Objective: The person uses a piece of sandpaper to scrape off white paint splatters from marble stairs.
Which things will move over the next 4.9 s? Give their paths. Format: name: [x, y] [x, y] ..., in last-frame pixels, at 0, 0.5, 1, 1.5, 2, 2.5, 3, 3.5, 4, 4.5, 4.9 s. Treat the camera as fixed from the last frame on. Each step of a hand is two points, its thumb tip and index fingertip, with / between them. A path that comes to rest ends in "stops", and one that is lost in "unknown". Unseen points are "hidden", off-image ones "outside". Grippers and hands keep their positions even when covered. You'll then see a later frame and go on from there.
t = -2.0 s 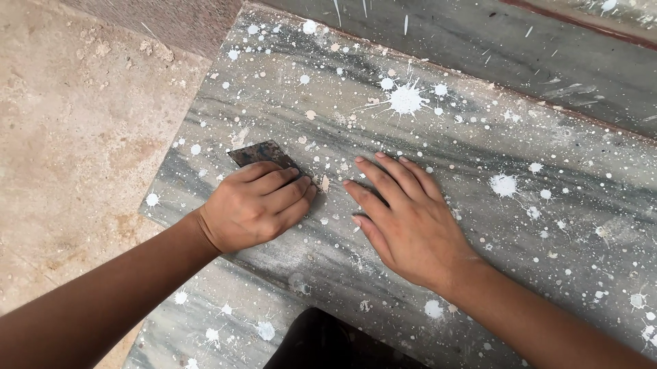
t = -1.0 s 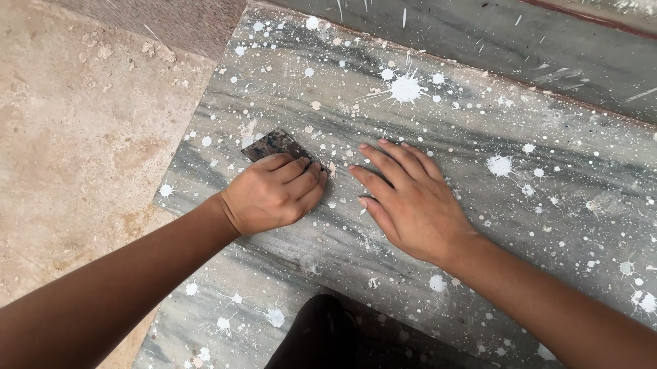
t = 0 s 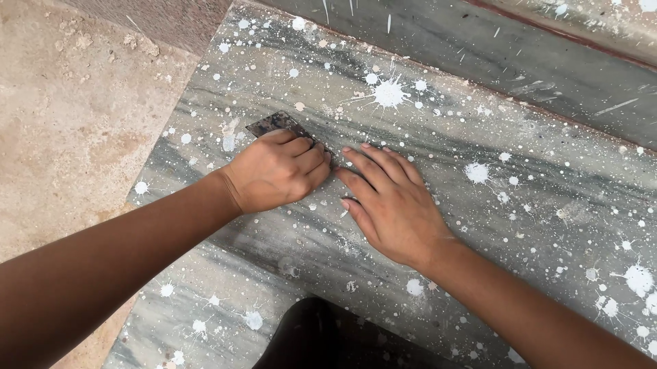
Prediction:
dark flat rectangular scraper: [286, 128] [255, 154] [251, 162] [248, 145] [383, 155] [389, 110] [390, 112] [394, 111] [397, 110] [400, 109] [401, 106]
left hand: [309, 173]/[319, 162] [286, 193]/[299, 179] [299, 195]/[307, 183] [313, 174]/[319, 166] [359, 158]/[368, 148] [371, 143]/[379, 126] [378, 143]/[385, 123] [379, 141]/[388, 120] [381, 137]/[389, 120] [386, 135]/[392, 123] [388, 137]/[394, 125]
right hand: [346, 203]/[343, 170] [348, 203]/[344, 168] [349, 204]/[344, 168] [348, 203]/[347, 163] [422, 162]/[395, 137] [416, 140]/[400, 110] [415, 139]/[402, 115] [418, 136]/[409, 116] [423, 141]/[411, 117] [433, 137]/[417, 117] [431, 132]/[415, 110]

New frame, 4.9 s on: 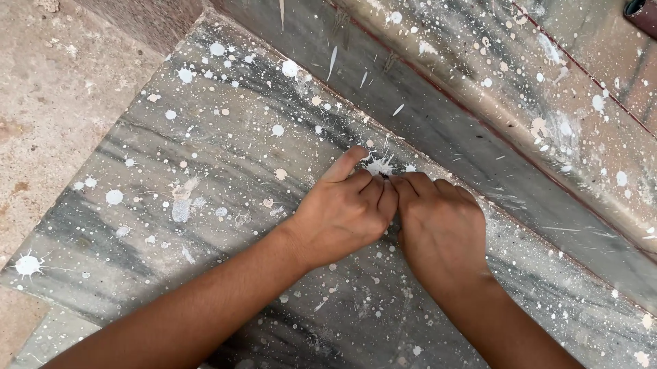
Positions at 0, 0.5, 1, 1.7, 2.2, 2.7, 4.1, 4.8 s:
dark flat rectangular scraper: [385, 177] [390, 192] [391, 179] [390, 181] [391, 168] [389, 185] [385, 163] [370, 194]
left hand: [370, 209]/[376, 197] [370, 218]/[379, 200] [377, 207]/[385, 190] [376, 208]/[386, 189] [377, 197]/[383, 184] [374, 211]/[382, 195] [371, 197]/[377, 182] [367, 231]/[371, 211]
right hand: [409, 212]/[396, 184] [409, 225]/[397, 196] [410, 211]/[401, 182] [407, 210]/[398, 182] [414, 205]/[403, 178] [410, 219]/[399, 189] [407, 194]/[396, 174] [390, 223]/[378, 194]

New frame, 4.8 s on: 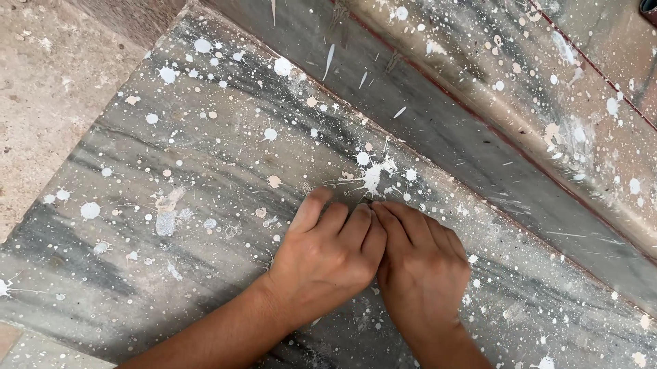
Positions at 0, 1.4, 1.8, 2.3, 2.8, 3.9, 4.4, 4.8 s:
dark flat rectangular scraper: [369, 204] [389, 233] [392, 226] [389, 223] [386, 224] [391, 213] [391, 204] [386, 203]
left hand: [367, 244]/[370, 222] [367, 209]/[371, 204] [369, 202]/[372, 197] [364, 202]/[372, 194] [364, 206]/[373, 199] [363, 192]/[369, 191] [361, 190]/[368, 188] [359, 187]/[369, 181]
right hand: [390, 234]/[378, 205] [415, 252]/[393, 211] [419, 246]/[398, 205] [412, 243]/[394, 202] [410, 247]/[391, 207] [415, 232]/[397, 197] [414, 225]/[398, 190] [408, 229]/[393, 189]

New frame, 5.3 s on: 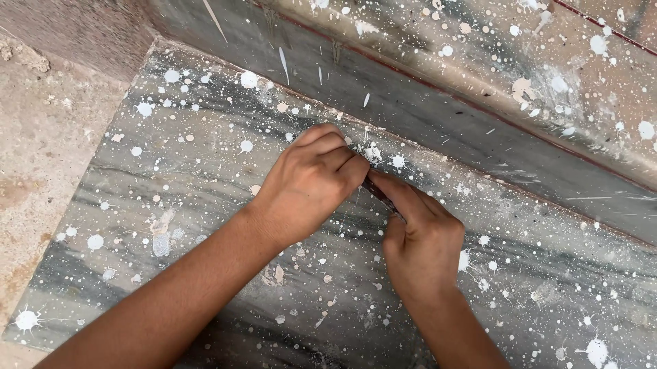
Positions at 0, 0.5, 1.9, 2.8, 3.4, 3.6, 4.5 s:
dark flat rectangular scraper: [373, 188] [377, 188] [352, 176] [344, 169] [340, 173] [347, 169] [343, 183]
left hand: [346, 176]/[351, 173] [351, 173]/[353, 173] [326, 163]/[333, 162] [325, 152]/[337, 152] [327, 154]/[336, 153] [324, 159]/[333, 159] [323, 162]/[333, 167]
right hand: [406, 213]/[380, 174] [410, 215]/[385, 177] [385, 201]/[361, 163] [380, 201]/[355, 160] [380, 202]/[353, 164] [384, 201]/[358, 162] [385, 214]/[355, 172]

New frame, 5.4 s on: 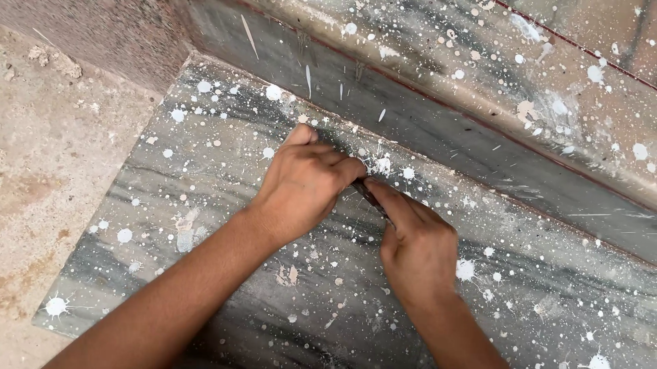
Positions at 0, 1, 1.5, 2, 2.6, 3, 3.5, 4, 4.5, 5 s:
dark flat rectangular scraper: [362, 189] [341, 199] [340, 192] [342, 195] [339, 197] [339, 198] [332, 199] [332, 199] [358, 199] [386, 195]
left hand: [340, 171]/[353, 175] [332, 180]/[337, 175] [333, 175]/[334, 169] [337, 178]/[349, 169] [339, 181]/[350, 172] [337, 182]/[346, 177] [333, 184]/[342, 177] [333, 184]/[345, 175] [359, 185]/[366, 178] [379, 179]/[388, 176]
right hand: [400, 216]/[374, 180] [371, 229]/[356, 187] [360, 226]/[354, 180] [368, 233]/[360, 186] [364, 237]/[358, 190] [364, 243]/[355, 191] [363, 241]/[348, 191] [360, 234]/[348, 190] [383, 244]/[373, 195] [409, 247]/[401, 188]

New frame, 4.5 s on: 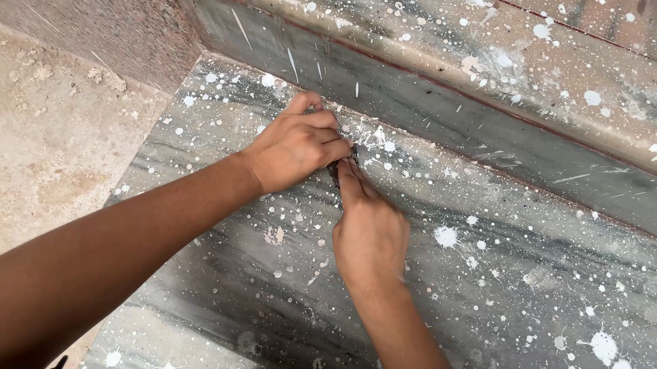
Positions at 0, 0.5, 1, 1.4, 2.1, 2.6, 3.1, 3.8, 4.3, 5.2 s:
dark flat rectangular scraper: [335, 168] [361, 165] [386, 165] [387, 163] [389, 160] [381, 159] [382, 157] [382, 159] [385, 158] [389, 158]
left hand: [336, 156]/[343, 150] [354, 151]/[362, 148] [380, 148]/[384, 147] [385, 149]/[387, 147] [378, 149]/[380, 148] [375, 147]/[379, 146] [374, 145]/[378, 145] [370, 148]/[378, 149] [375, 145]/[381, 148] [375, 150]/[377, 151]
right hand: [360, 211]/[347, 164] [386, 216]/[375, 158] [404, 213]/[399, 157] [404, 217]/[402, 158] [410, 206]/[398, 155] [401, 210]/[390, 156] [403, 208]/[392, 158] [401, 213]/[390, 161] [407, 212]/[393, 160] [415, 205]/[397, 159]

